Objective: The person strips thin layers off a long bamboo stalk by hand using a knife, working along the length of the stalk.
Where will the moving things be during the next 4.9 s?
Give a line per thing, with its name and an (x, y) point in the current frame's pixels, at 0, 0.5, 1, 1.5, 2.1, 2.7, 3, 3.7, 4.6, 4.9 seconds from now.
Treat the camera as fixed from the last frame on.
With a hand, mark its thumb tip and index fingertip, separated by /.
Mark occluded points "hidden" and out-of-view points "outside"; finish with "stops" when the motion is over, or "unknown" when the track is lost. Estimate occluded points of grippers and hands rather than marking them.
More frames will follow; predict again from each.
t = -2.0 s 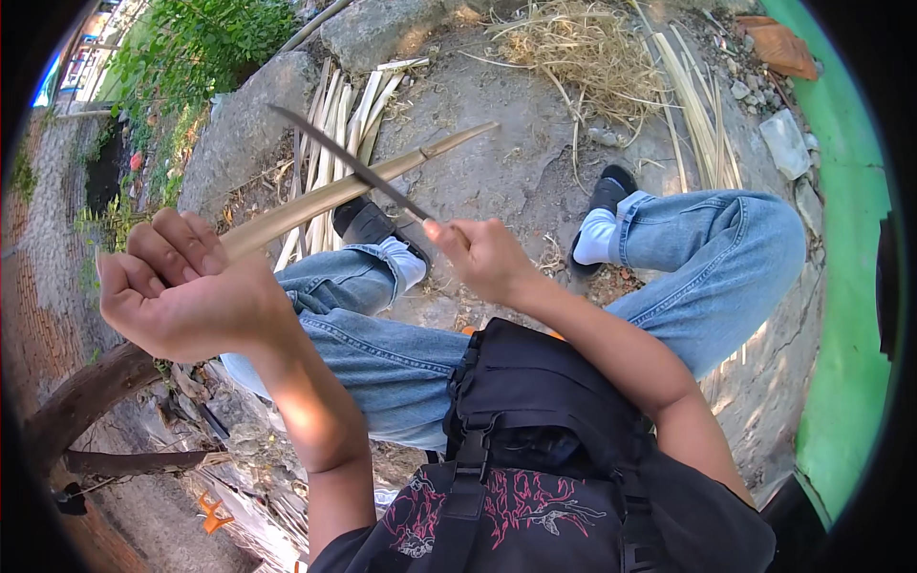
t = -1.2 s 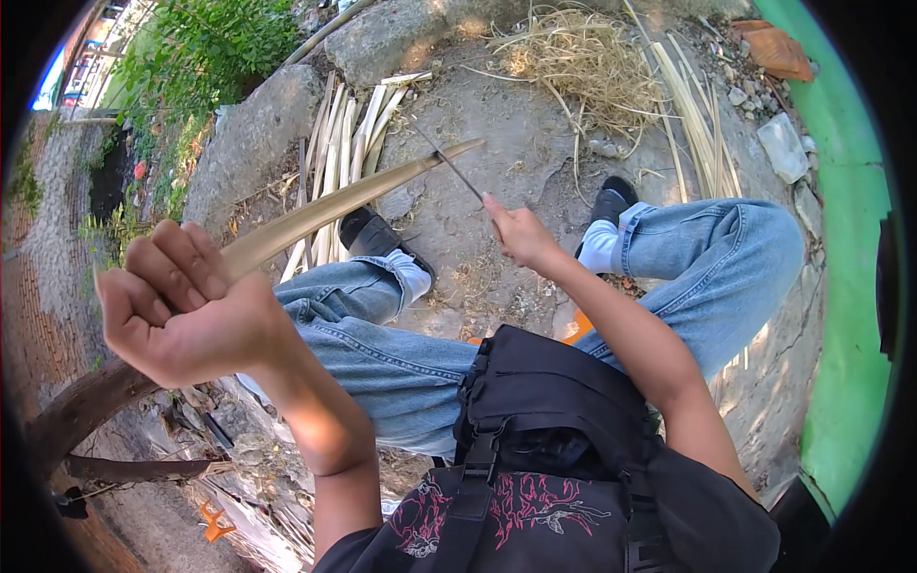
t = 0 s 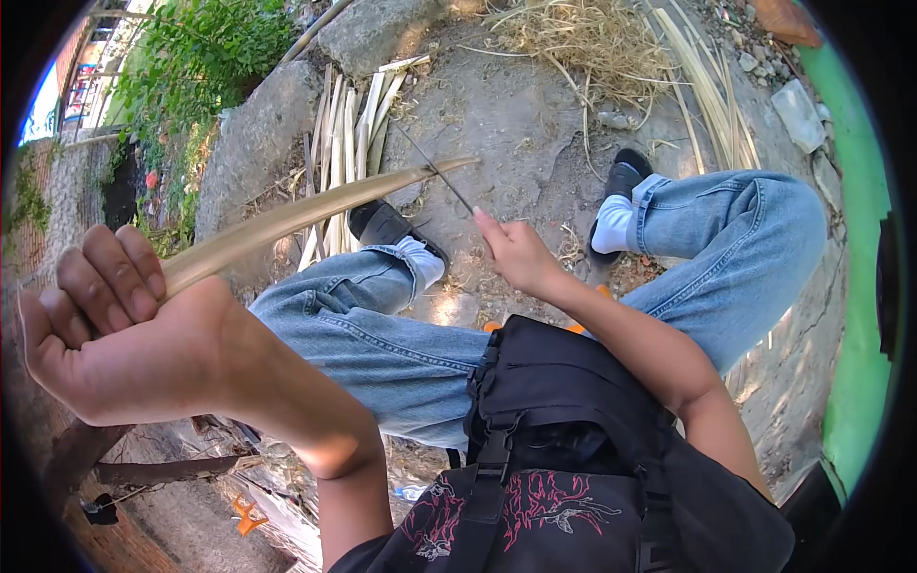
long flat bamboo strip: (279, 222) (284, 187) (354, 140) (389, 141) (387, 144) (365, 156) (365, 158) (378, 147) (363, 129) (345, 146)
long-bladed knife: (447, 182) (439, 171) (454, 184) (448, 162) (464, 166) (454, 171) (444, 153) (482, 170) (418, 153) (435, 153)
right hand: (475, 213)/(499, 260) (482, 204)/(504, 255) (484, 202)/(499, 254) (487, 202)/(496, 250) (493, 194)/(507, 246) (491, 196)/(502, 251) (493, 184)/(513, 245) (493, 182)/(510, 240) (479, 198)/(486, 250) (484, 192)/(498, 248)

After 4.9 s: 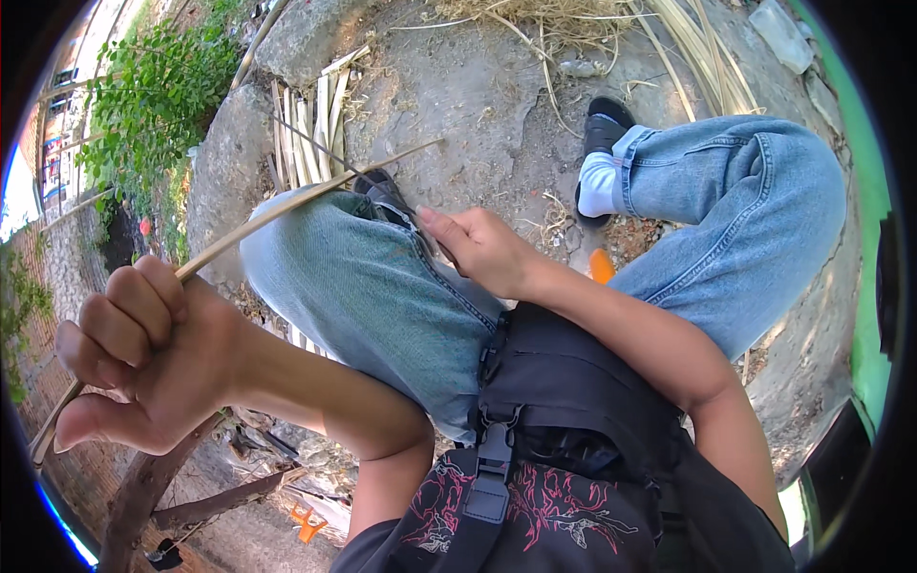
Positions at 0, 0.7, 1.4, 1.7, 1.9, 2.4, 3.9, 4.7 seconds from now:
long flat bamboo strip: (241, 233) (245, 240) (243, 242) (235, 241) (238, 243) (248, 238) (246, 222) (272, 301)
long-bladed knife: (365, 178) (355, 186) (332, 180) (337, 185) (370, 177) (351, 187) (429, 177) (367, 222)
left hand: (74, 441)/(121, 376) (81, 441)/(131, 377) (80, 445)/(133, 385) (84, 456)/(128, 381) (81, 440)/(124, 373) (93, 475)/(133, 395) (66, 420)/(117, 357) (137, 416)/(179, 428)
right hand: (425, 208)/(460, 259) (410, 220)/(446, 259) (413, 210)/(453, 250) (411, 217)/(442, 264) (421, 213)/(447, 264) (419, 220)/(457, 265) (446, 200)/(472, 244) (410, 245)/(446, 271)

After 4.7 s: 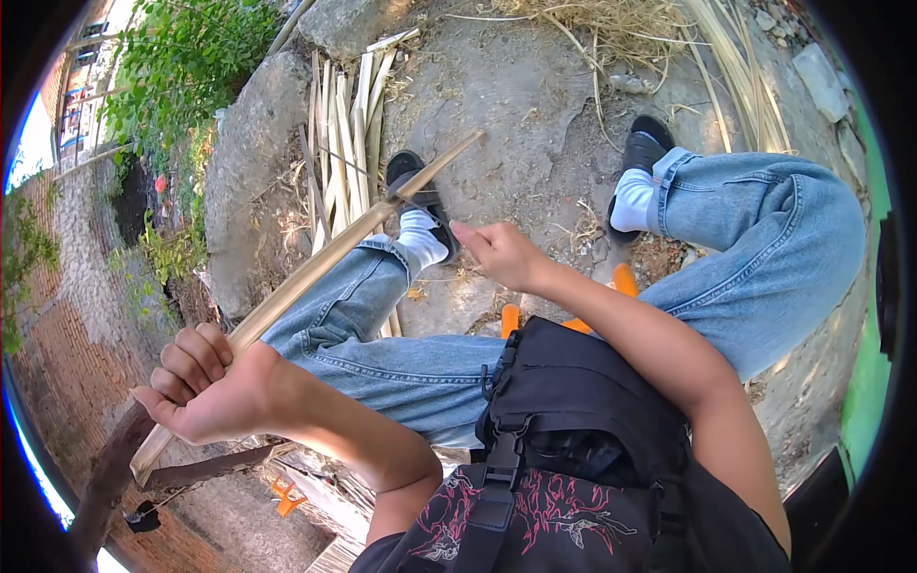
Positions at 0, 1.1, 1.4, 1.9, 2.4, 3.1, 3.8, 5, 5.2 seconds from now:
long flat bamboo strip: (308, 272) (286, 306) (285, 306) (285, 305) (289, 293) (294, 299) (293, 287) (290, 294) (283, 290)
long-bladed knife: (408, 202) (443, 198) (465, 187) (453, 178) (384, 206) (433, 209) (436, 191) (475, 171) (508, 161)
left hand: (143, 384)/(189, 401) (158, 386)/(204, 405) (158, 384)/(201, 402) (159, 384)/(202, 403) (155, 387)/(204, 401) (159, 376)/(206, 400) (163, 373)/(203, 400) (156, 375)/(201, 405) (154, 367)/(196, 397)
right hand: (451, 231)/(480, 262) (472, 214)/(503, 239) (488, 207)/(516, 233) (497, 204)/(521, 230) (447, 222)/(486, 254) (464, 225)/(501, 252) (474, 214)/(508, 238) (503, 195)/(525, 216) (522, 185)/(544, 210)

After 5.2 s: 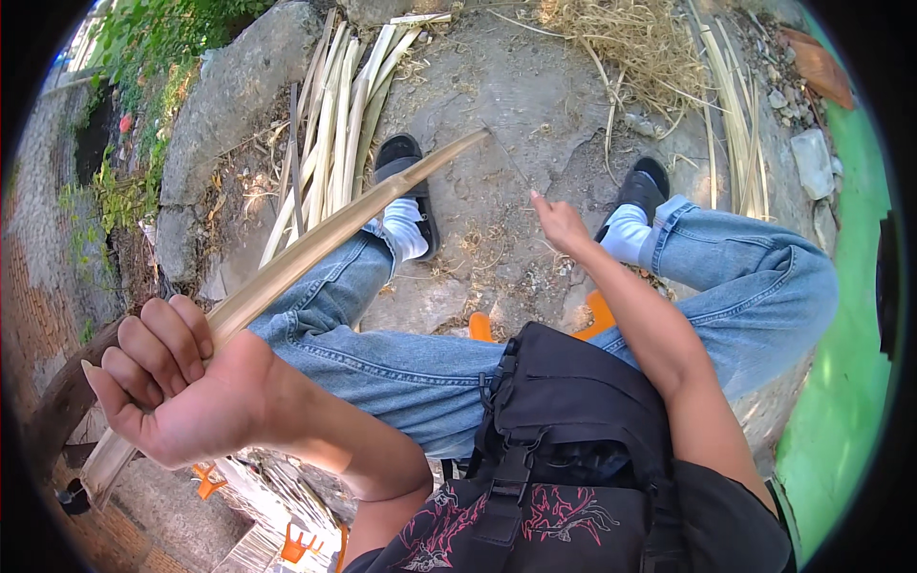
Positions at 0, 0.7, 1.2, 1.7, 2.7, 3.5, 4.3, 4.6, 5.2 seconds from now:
long flat bamboo strip: (291, 262) (299, 247) (294, 237) (280, 249) (293, 275) (309, 268) (316, 257) (340, 245) (334, 217)
long-bladed knife: (513, 166) (483, 174) (475, 160) (460, 167) (399, 198) (462, 185) (490, 166) (506, 154) (466, 172)
left hand: (95, 356)/(155, 406) (91, 463)/(141, 369) (92, 469)/(129, 373) (99, 453)/(149, 373) (107, 380)/(178, 395) (105, 380)/(179, 406) (111, 427)/(192, 424) (151, 470)/(207, 445) (102, 416)/(165, 420)
right hand: (523, 193)/(536, 222) (505, 203)/(526, 236) (508, 190)/(528, 224) (485, 190)/(513, 222) (457, 245)/(485, 273) (487, 213)/(505, 247) (501, 190)/(518, 223) (508, 178)/(526, 213) (495, 190)/(511, 223)

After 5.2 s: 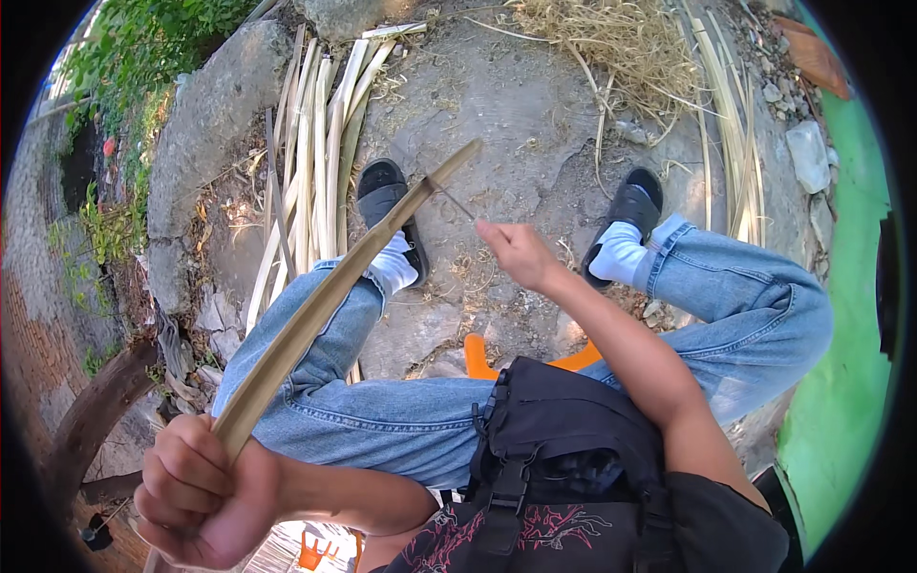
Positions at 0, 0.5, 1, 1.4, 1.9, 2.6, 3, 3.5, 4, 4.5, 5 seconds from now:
long flat bamboo strip: (315, 309) (306, 310) (299, 314) (301, 306) (246, 325) (230, 396) (232, 405) (247, 398) (257, 415) (267, 414) (284, 413)
long-bladed knife: (456, 202) (474, 183) (420, 197) (457, 183) (505, 161) (365, 250) (364, 245) (351, 253) (380, 241) (388, 218) (457, 225)
left hand: (154, 541)/(199, 520) (140, 555)/(168, 475) (150, 563)/(172, 480) (136, 539)/(165, 467) (121, 517)/(133, 437) (158, 491)/(170, 433) (163, 519)/(182, 456) (171, 519)/(196, 461) (176, 547)/(211, 488) (180, 554)/(212, 492) (171, 559)/(207, 493)
right hand: (487, 221)/(505, 252) (496, 225)/(512, 250) (476, 228)/(498, 255) (498, 216)/(516, 243) (520, 187)/(532, 224) (437, 288)/(479, 316) (449, 281)/(481, 311) (426, 300)/(465, 326) (443, 273)/(467, 307) (450, 264)/(476, 301) (472, 249)/(496, 284)

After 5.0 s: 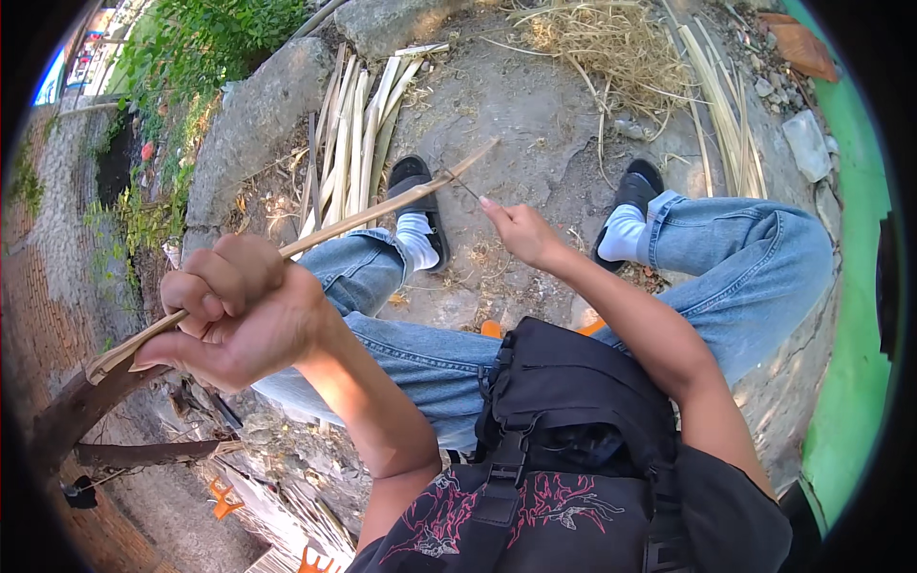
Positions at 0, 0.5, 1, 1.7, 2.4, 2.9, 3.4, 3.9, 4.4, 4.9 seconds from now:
long flat bamboo strip: (304, 244) (291, 240) (269, 228) (283, 232) (290, 223) (290, 213) (305, 211) (292, 210) (264, 212) (195, 259)
long-bladed knife: (463, 185) (415, 174) (423, 169) (441, 185) (462, 166) (433, 171) (476, 164) (456, 151) (495, 146) (493, 134)
left hand: (134, 381)/(207, 312) (129, 376)/(187, 317) (135, 362)/(170, 281) (139, 358)/(199, 298) (131, 364)/(190, 302) (140, 357)/(164, 273) (135, 332)/(183, 292) (134, 340)/(180, 303) (140, 339)/(171, 286) (155, 301)/(162, 259)
right hand: (475, 202)/(499, 239) (470, 201)/(494, 238) (454, 189)/(481, 228) (462, 204)/(481, 240) (487, 181)/(501, 213) (460, 187)/(477, 222) (490, 183)/(509, 212) (491, 166)/(511, 188) (520, 166)/(538, 186) (521, 156)/(555, 178)

